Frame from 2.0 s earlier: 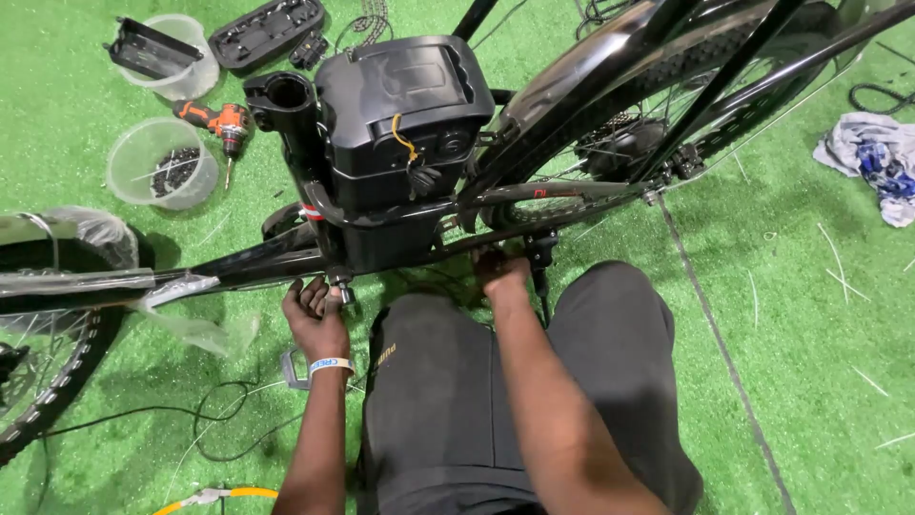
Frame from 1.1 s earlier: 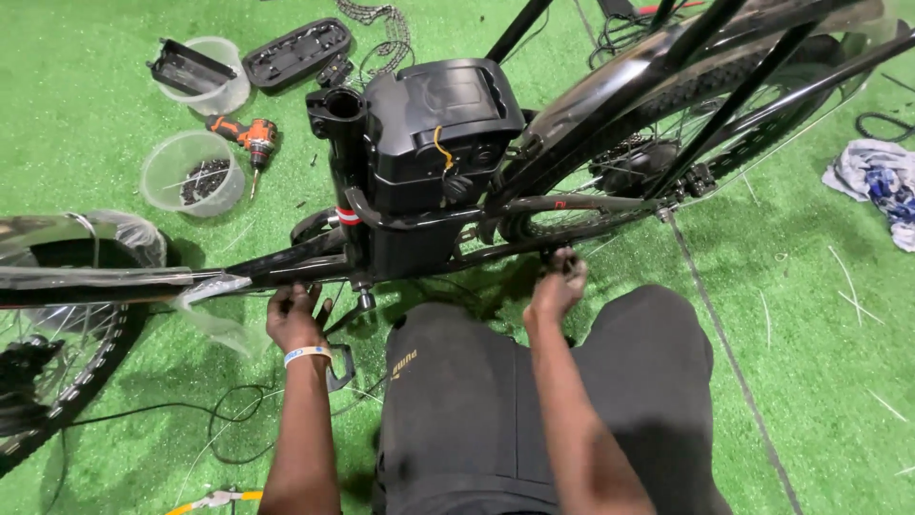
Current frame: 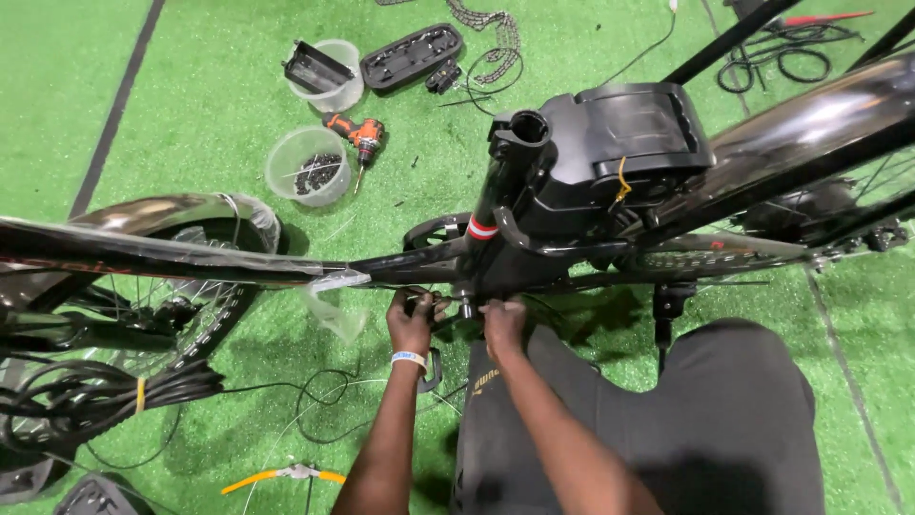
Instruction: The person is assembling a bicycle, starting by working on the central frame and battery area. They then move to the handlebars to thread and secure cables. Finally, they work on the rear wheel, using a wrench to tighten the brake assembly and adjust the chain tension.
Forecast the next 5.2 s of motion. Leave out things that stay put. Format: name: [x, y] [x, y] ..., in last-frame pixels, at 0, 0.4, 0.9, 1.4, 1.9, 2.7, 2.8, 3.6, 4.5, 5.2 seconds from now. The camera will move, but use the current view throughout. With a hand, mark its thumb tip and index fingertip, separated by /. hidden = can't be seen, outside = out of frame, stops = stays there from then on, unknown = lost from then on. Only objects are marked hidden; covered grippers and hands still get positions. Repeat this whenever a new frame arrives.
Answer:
thin black cable housing: [455, 298] [454, 299] [479, 305] [483, 305] [471, 305] [466, 302] [468, 302] [472, 299] [605, 299] [753, 320]
left hand: [427, 295]/[425, 290] [427, 291]/[415, 289] [447, 297]/[436, 295] [453, 310]/[451, 305] [450, 301]/[440, 299] [433, 286]/[420, 289] [450, 299]/[449, 291] [451, 298]/[449, 293] [446, 293]/[436, 296] [763, 329]/[768, 317]
right hand: [492, 304]/[487, 312] [483, 294]/[509, 294] [503, 310]/[514, 297] [503, 314]/[507, 317] [501, 315]/[521, 308] [507, 303]/[509, 300] [498, 308]/[513, 302] [499, 295]/[518, 296] [795, 295]/[793, 297] [725, 358]/[712, 364]

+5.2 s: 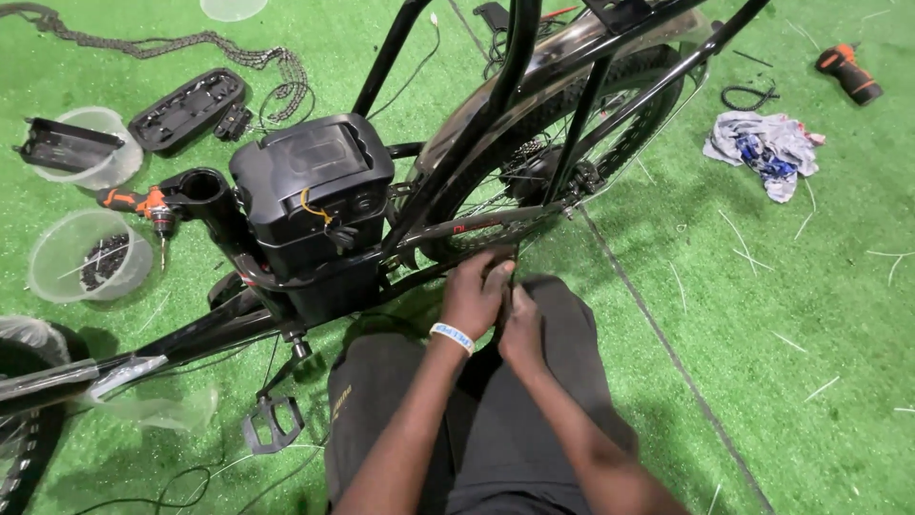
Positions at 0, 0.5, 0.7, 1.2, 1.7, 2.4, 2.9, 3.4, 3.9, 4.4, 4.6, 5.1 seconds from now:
thin black cable housing: [508, 260] [495, 256] [492, 257] [490, 246] [486, 235] [479, 235] [475, 241] [475, 244] [477, 248] [480, 241] [481, 243] [502, 236]
left hand: [507, 265]/[511, 254] [489, 263]/[497, 248] [488, 259]/[498, 243] [479, 257]/[486, 246] [489, 226]/[497, 227] [483, 231]/[495, 240] [474, 241]/[487, 231] [472, 247]/[479, 239] [471, 249]/[477, 248] [481, 244]/[485, 239] [481, 245]/[484, 245] [490, 263]/[481, 260]
right hand: [505, 297]/[499, 306] [486, 295]/[481, 303] [484, 295]/[479, 303] [466, 279]/[461, 286] [457, 271]/[451, 277] [458, 269]/[451, 273] [457, 268]/[451, 272] [456, 267]/[449, 271] [456, 264]/[447, 267] [458, 262]/[448, 263] [457, 260]/[448, 261] [519, 213]/[524, 213]

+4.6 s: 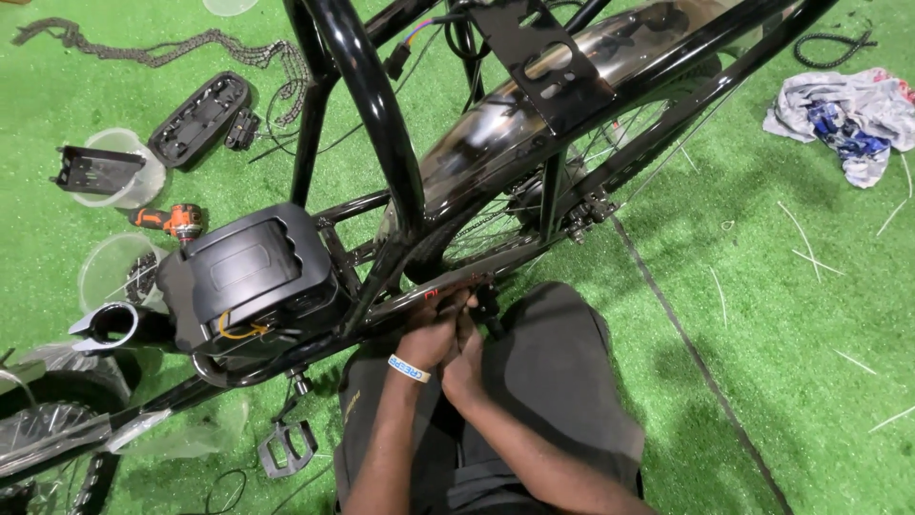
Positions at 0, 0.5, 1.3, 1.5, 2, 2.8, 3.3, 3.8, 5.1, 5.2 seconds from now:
thin black cable housing: [463, 298] [481, 296] [486, 265] [504, 260] [524, 250] [532, 241] [539, 238] [542, 235] [540, 234] [523, 248]
left hand: [462, 301]/[470, 294] [470, 326]/[465, 314] [490, 277]/[500, 280] [500, 284]/[492, 271] [482, 282]/[479, 270] [479, 284]/[479, 270] [481, 284]/[483, 272] [478, 287]/[479, 273] [483, 285]/[479, 271] [472, 299]/[473, 281]
right hand: [436, 322]/[428, 321] [495, 281]/[503, 276] [532, 235]/[514, 237] [594, 216]/[575, 226] [577, 219]/[582, 217] [568, 225]/[572, 216] [568, 225]/[568, 217] [568, 224]/[569, 218] [593, 196]/[594, 205] [596, 197]/[604, 205]

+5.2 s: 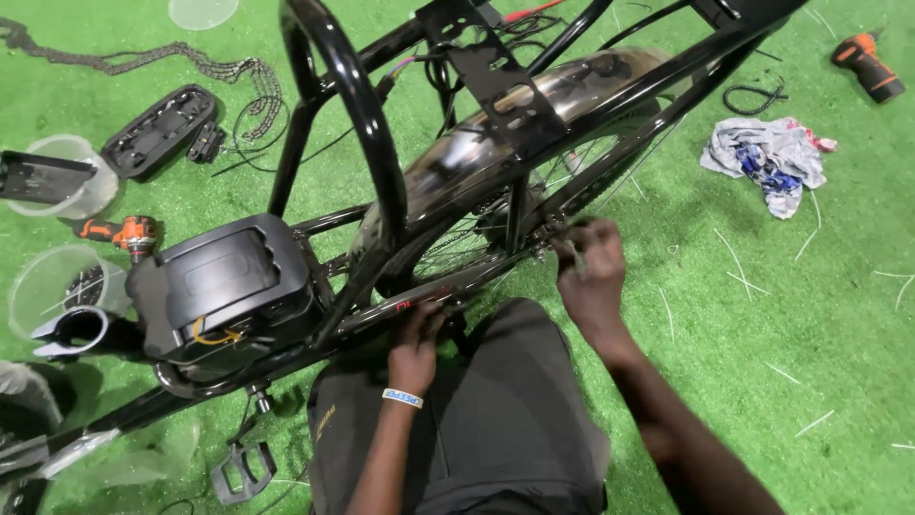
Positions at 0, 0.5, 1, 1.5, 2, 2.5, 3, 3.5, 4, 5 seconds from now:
thin black cable housing: [486, 282] [403, 319] [335, 360] [353, 374] [319, 429] outside outside hidden hidden hidden
left hand: [439, 325]/[440, 307] [419, 352]/[422, 360] [310, 375]/[317, 373] [345, 365]/[340, 354] [349, 381]/[354, 379] outside [106, 415]/[67, 404] outside outside unknown
right hand: [556, 233]/[563, 241] [426, 328]/[424, 315] [411, 310]/[410, 319] [420, 313]/[426, 319] [430, 362]/[437, 351] [536, 264]/[529, 265] [510, 265]/[507, 282] [356, 403]/[365, 393] [4, 417]/[26, 311] outside

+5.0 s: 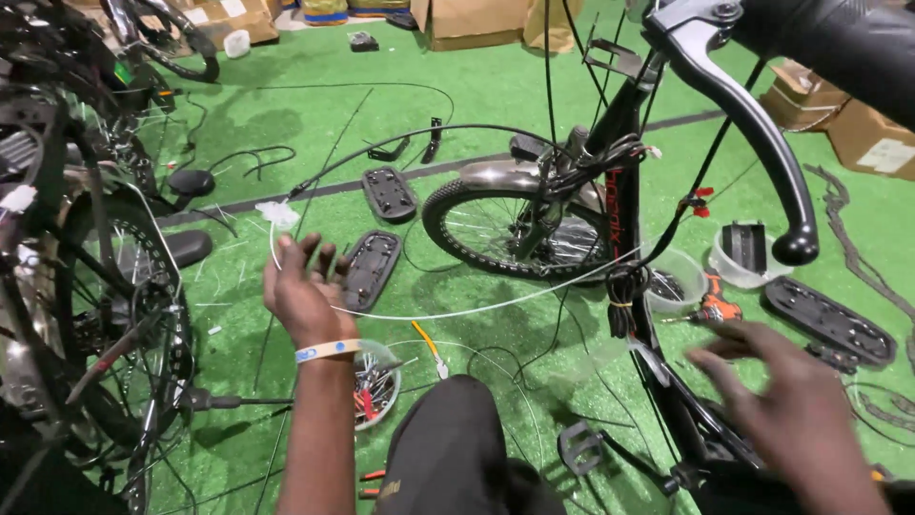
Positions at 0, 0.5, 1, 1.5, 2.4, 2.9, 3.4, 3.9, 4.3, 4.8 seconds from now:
silver brake cable with black sheath: [277, 257] [409, 204] [462, 242] [536, 159] [517, 181] [577, 282] [585, 299] [575, 328] [591, 329] [598, 475]
coiled black cable bundle with yellow band: [622, 300] [622, 300] [622, 300] [622, 300] [622, 300] [622, 300] [622, 300] [622, 300] [643, 338] [569, 287]
left hand: [283, 241]/[286, 229] [402, 266]/[414, 279] [433, 221]/[456, 197] [453, 146]/[496, 117] [459, 159]/[494, 149] [492, 224]/[522, 251] [508, 259]/[545, 282] [513, 281]/[540, 308] [549, 295]/[579, 322] [514, 394]/[571, 434]
right hand: [692, 361]/[717, 332] [376, 277]/[396, 227] [451, 283]/[445, 272] [544, 199]/[541, 185] [544, 189]/[520, 164] [636, 245]/[633, 243] [612, 257]/[600, 247] [599, 297]/[581, 284] [630, 315]/[699, 290] [653, 459]/[644, 482]

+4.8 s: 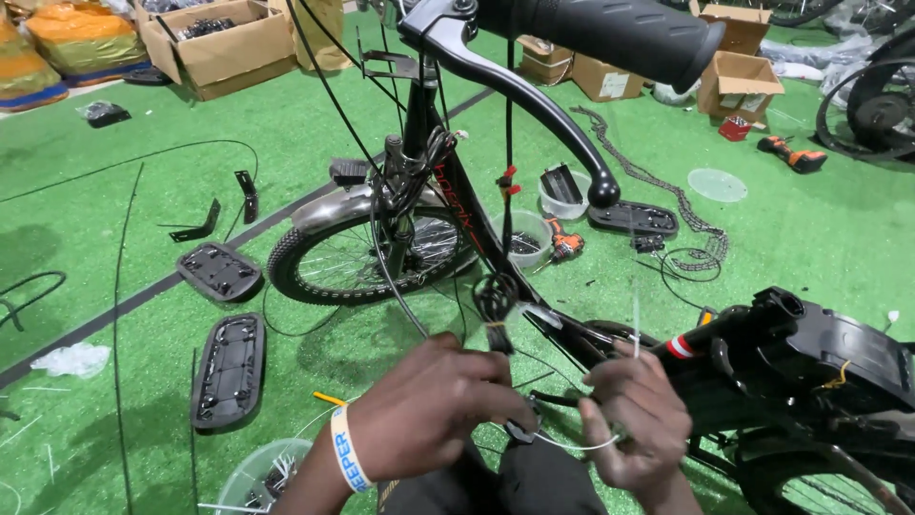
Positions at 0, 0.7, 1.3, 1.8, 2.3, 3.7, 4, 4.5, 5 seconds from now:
silver brake cable with black sheath: [550, 441] [304, 24] [310, 21] [341, 34] [334, 24] outside [329, 1] [437, 8] [511, 12]
left hand: [453, 415]/[519, 423] [274, 94]/[290, 51] [287, 88]/[309, 29] [305, 118]/[331, 48] [310, 78]/[330, 35] [274, 40]/outside [274, 49]/[303, 1] [390, 45]/outside [499, 35]/[498, 16]
right hand: [586, 403]/[587, 425] outside outside outside outside outside outside [469, 2]/outside outside

